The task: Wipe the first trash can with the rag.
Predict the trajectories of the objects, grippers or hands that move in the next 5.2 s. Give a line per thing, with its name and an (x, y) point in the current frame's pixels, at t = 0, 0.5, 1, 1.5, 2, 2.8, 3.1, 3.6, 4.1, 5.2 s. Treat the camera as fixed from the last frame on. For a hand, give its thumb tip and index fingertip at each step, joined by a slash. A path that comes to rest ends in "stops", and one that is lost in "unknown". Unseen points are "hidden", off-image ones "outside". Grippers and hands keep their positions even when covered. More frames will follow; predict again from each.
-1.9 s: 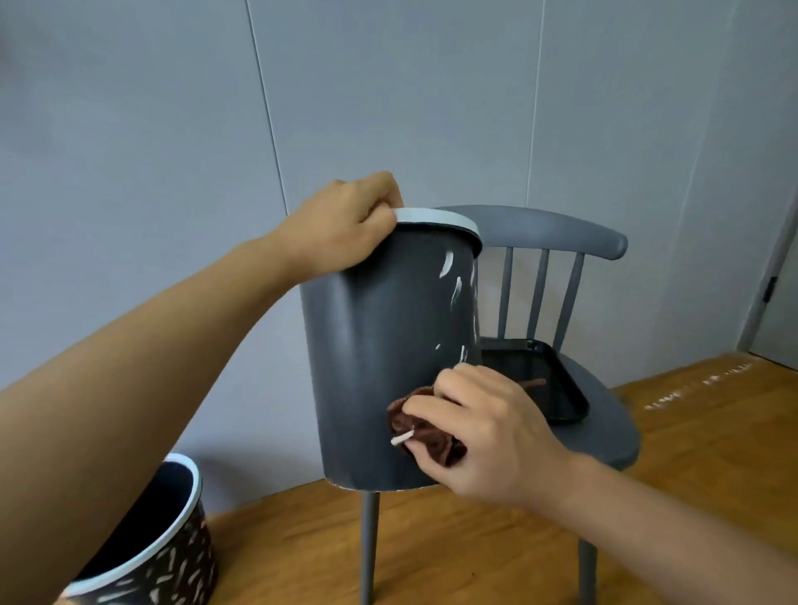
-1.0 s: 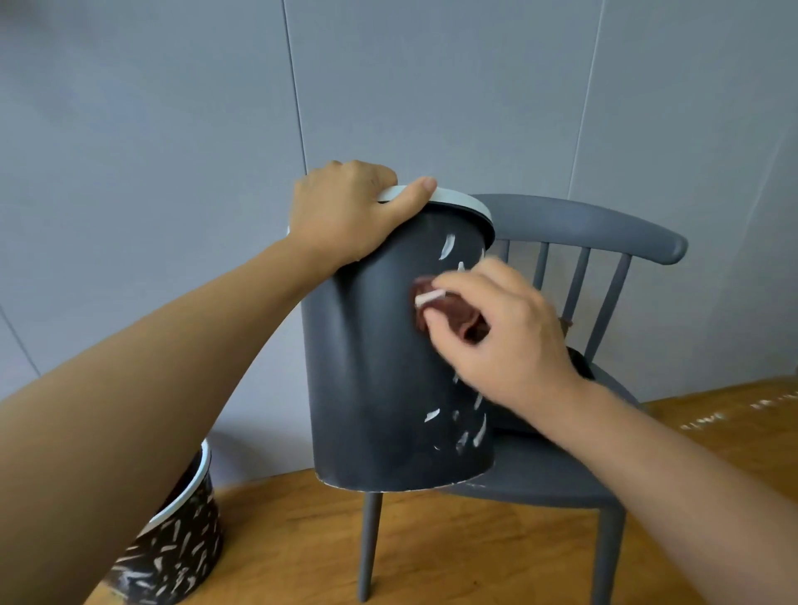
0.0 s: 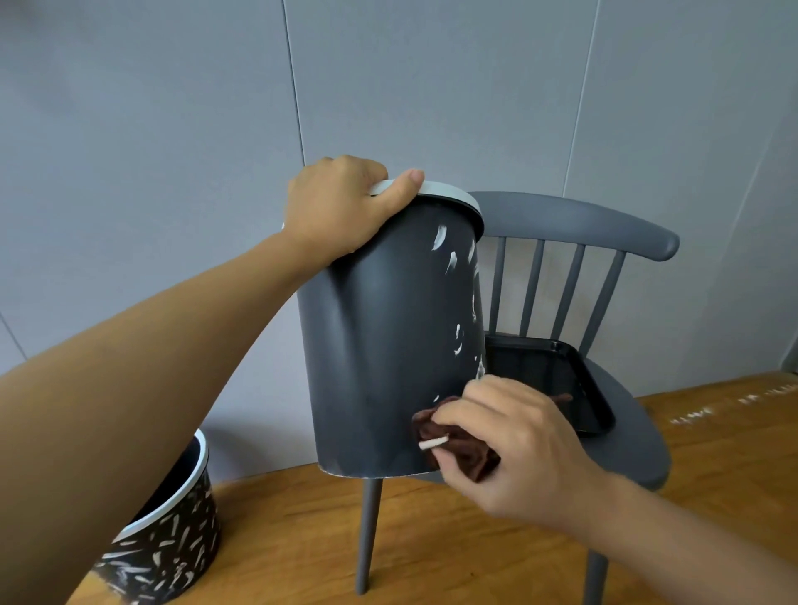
black trash can with pale blue rim: (389, 334) (392, 335) (395, 336) (393, 338) (384, 340) (423, 353) (417, 359) (406, 358) (407, 360) (408, 351)
brown rag: (454, 442) (464, 431) (468, 380) (454, 341) (450, 354) (505, 327) (484, 268) (456, 258) (462, 252) (469, 307)
left hand: (411, 170)/(349, 196) (416, 173)/(354, 197) (425, 174)/(358, 200) (414, 172)/(351, 200) (403, 186)/(361, 195) (469, 187)/(410, 208) (454, 182)/(399, 209) (431, 178)/(380, 210) (438, 181)/(388, 217) (435, 178)/(387, 208)
right hand: (436, 442)/(440, 428) (444, 427)/(446, 409) (451, 377)/(452, 358) (442, 337)/(443, 318) (472, 371)/(442, 321) (498, 335)/(508, 294) (477, 264)/(475, 233) (451, 250)/(443, 227) (464, 242)/(454, 224) (460, 328)/(453, 285)

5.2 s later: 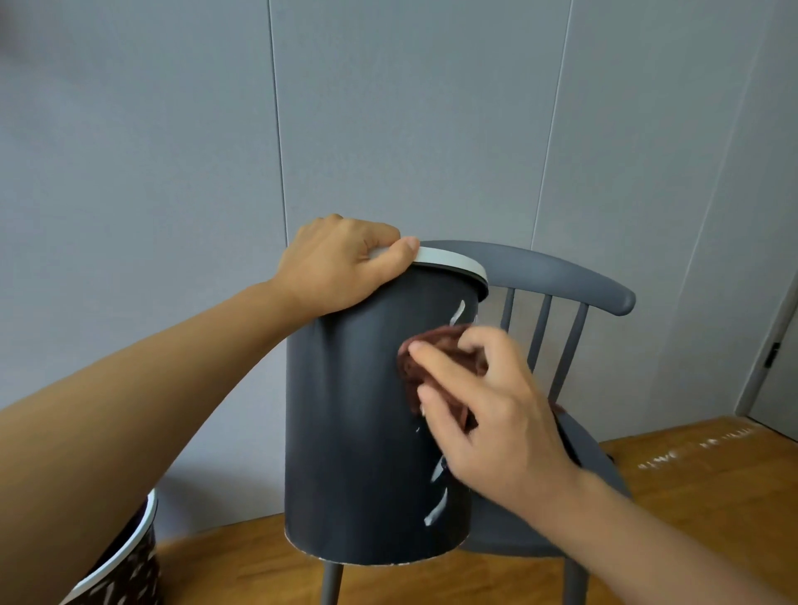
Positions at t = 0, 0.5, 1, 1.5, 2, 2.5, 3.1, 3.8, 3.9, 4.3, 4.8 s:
black trash can with pale blue rim: (378, 407) (379, 394) (377, 392) (372, 382) (369, 383) (361, 382) (356, 376) stops
brown rag: (439, 364) (430, 403) (431, 446) (428, 473) (413, 476) (425, 391) (406, 467) (445, 419) (420, 471) (413, 492) (410, 488)
left hand: (409, 238)/(362, 263) (402, 234)/(354, 254) (397, 232)/(349, 256) (383, 230)/(339, 255) (414, 222)/(365, 243) (394, 218)/(350, 242) (379, 215)/(338, 238) (392, 221)/(331, 238) stops
right hand: (430, 385)/(424, 341) (419, 404)/(415, 381) (424, 439)/(419, 414) (421, 470)/(414, 436) (407, 474)/(398, 437) (420, 405)/(414, 358) (396, 471)/(390, 435) (431, 412)/(430, 389) (408, 468)/(405, 439) (402, 493)/(396, 460) (400, 496)/(392, 466)

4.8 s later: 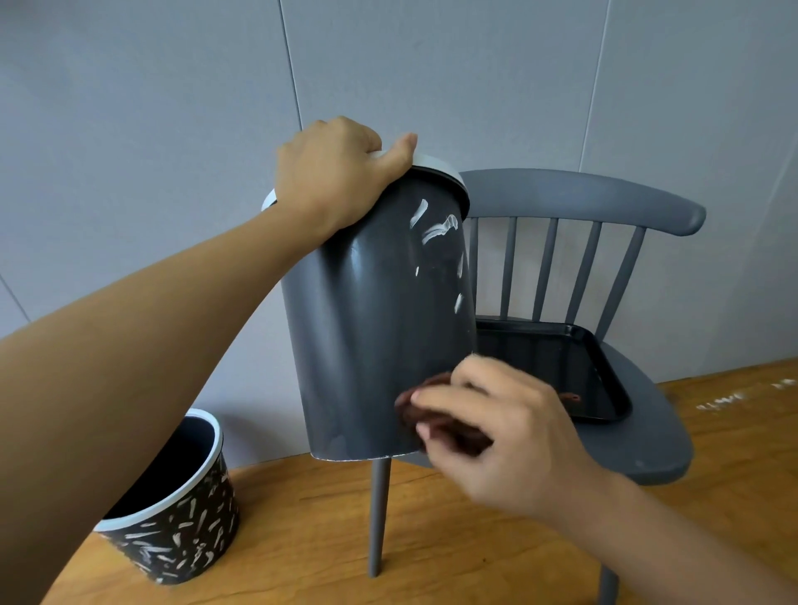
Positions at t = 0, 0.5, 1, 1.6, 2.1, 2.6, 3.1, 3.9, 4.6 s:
black trash can with pale blue rim: (379, 307) (377, 307) (380, 306) (378, 306) (383, 327) (393, 333) (396, 340) stops
brown rag: (439, 414) (459, 364) (444, 437) (441, 384) (470, 250) (420, 297) (463, 240) (448, 302) (462, 260)
left hand: (405, 136)/(346, 161) (405, 133)/(348, 161) (405, 133)/(346, 161) (404, 133)/(347, 161) (407, 135)/(346, 175) (415, 140)/(346, 182) (421, 145)/(351, 183) stops
right hand: (429, 422)/(420, 393) (443, 365)/(443, 342) (437, 450)/(408, 433) (431, 395)/(412, 363) (447, 237)/(449, 210) (425, 330)/(400, 267) (455, 223)/(452, 188) (435, 301)/(428, 276) (445, 248)/(445, 228)

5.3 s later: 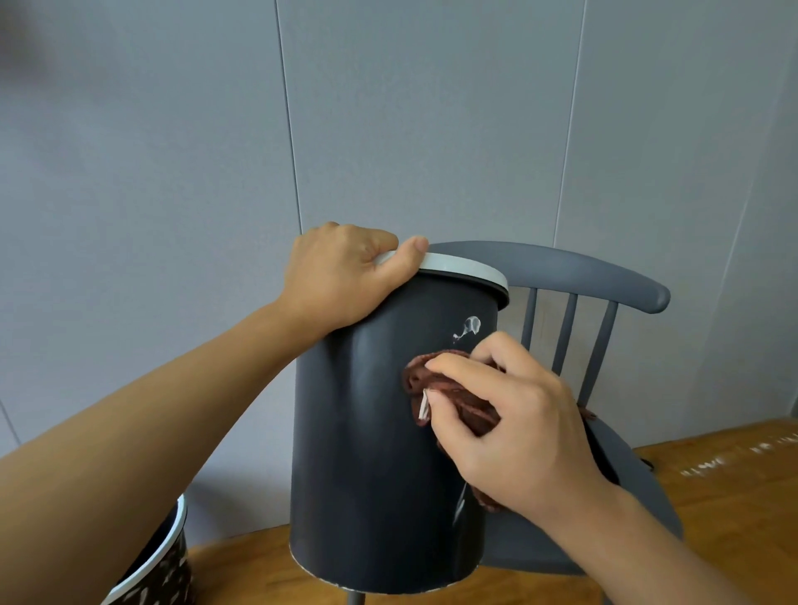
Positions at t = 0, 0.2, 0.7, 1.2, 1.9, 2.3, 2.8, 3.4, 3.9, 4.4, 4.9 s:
black trash can with pale blue rim: (389, 424) (389, 423) (404, 415) (415, 420) (414, 429) (414, 426) (412, 428) (415, 427) (412, 427) (410, 415) (409, 406)
brown rag: (451, 399) (447, 400) (498, 364) (481, 339) (454, 401) (470, 389) (486, 349) (458, 373) (494, 325) (472, 354) (476, 375)
left hand: (416, 239)/(352, 268) (414, 244)/(355, 268) (466, 255)/(387, 264) (435, 248)/(365, 270) (445, 251)/(374, 274) (440, 250)/(369, 274) (437, 250)/(367, 275) (442, 250)/(368, 272) (437, 250)/(365, 274) (431, 248)/(360, 270) (430, 243)/(362, 264)
right hand: (440, 392)/(432, 364) (435, 396)/(427, 363) (476, 357)/(480, 320) (475, 346)/(473, 300) (435, 401)/(434, 373) (450, 376)/(446, 348) (467, 330)/(457, 310) (442, 368)/(426, 346) (470, 306)/(459, 283) (451, 340)/(445, 311) (456, 365)/(447, 333)

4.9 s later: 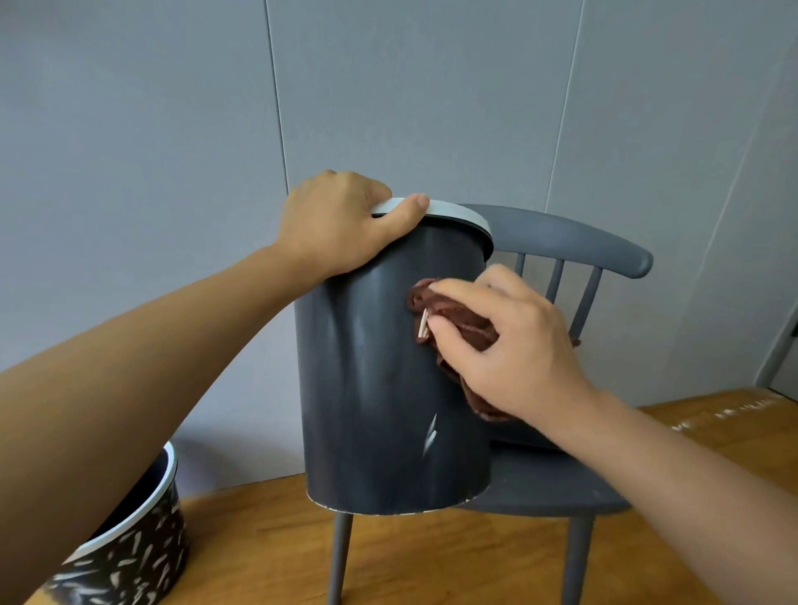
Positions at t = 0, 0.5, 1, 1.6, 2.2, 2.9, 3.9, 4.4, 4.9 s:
black trash can with pale blue rim: (393, 357) (390, 352) (383, 348) (393, 353) (387, 351) (390, 360) (364, 368) (374, 364) (194, 385)
brown rag: (459, 327) (472, 356) (468, 393) (437, 402) (434, 446) (419, 424) (409, 414) (423, 469) (356, 515)
left hand: (418, 195)/(348, 215) (414, 193)/(347, 213) (407, 192)/(342, 213) (425, 194)/(356, 215) (416, 191)/(350, 213) (421, 196)/(352, 218) (373, 210)/(288, 234) (398, 209)/(318, 231) (216, 208)/(110, 229)
right hand: (439, 316)/(432, 286) (454, 342)/(451, 312) (448, 384)/(444, 353) (422, 408)/(408, 374) (417, 449)/(408, 418) (404, 431)/(397, 399) (391, 410)/(393, 376) (406, 469)/(410, 426) (326, 506)/(324, 467)

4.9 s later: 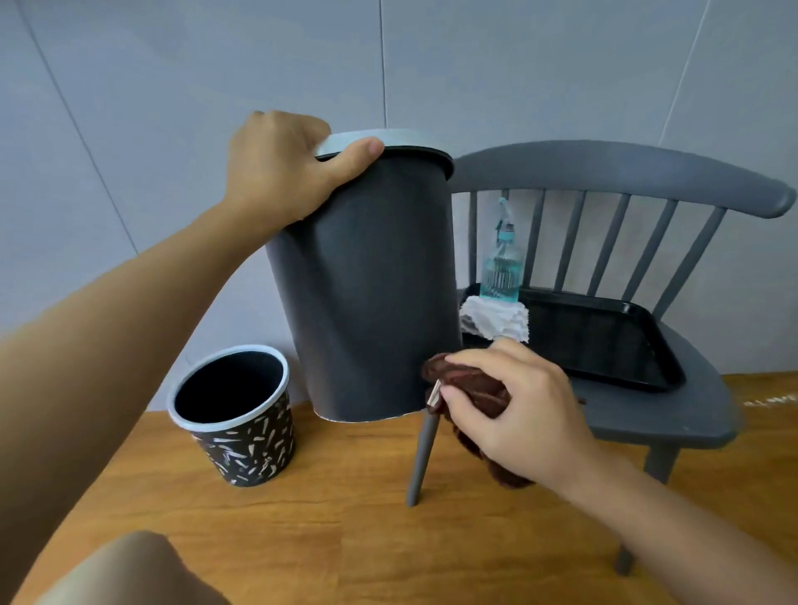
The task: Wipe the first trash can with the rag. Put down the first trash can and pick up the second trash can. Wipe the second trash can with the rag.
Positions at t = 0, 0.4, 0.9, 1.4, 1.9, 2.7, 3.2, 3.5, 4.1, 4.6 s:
black trash can with pale blue rim: (367, 277) (275, 363) (301, 421) (326, 391) (319, 382) (337, 409) stops
black trash can covered in white smears: (237, 412) (237, 412) (237, 412) (237, 412) (237, 412) (211, 421) (183, 310) (313, 254) (537, 302) (547, 309)
brown rag: (474, 397) (362, 397) (345, 430) (356, 434) (350, 441) (303, 431) (328, 357) (502, 276) (744, 239) (680, 255)
left hand: (368, 137)/(292, 155) (286, 291)/(228, 308) (320, 392)/(300, 396) (338, 408)/(325, 412) (295, 403)/(286, 386) (206, 412)/(215, 414) (136, 269)/(153, 266) (243, 140)/(267, 140) (520, 167)/(531, 177) (542, 175)/(557, 182)
right hand: (451, 387)/(446, 360) (343, 386)/(348, 358) (330, 418)/(338, 372) (345, 424)/(353, 393) (338, 427)/(354, 391) (289, 416)/(298, 404) (296, 342)/(309, 327) (457, 249)/(470, 233) (692, 208)/(716, 196) (634, 229)/(659, 207)

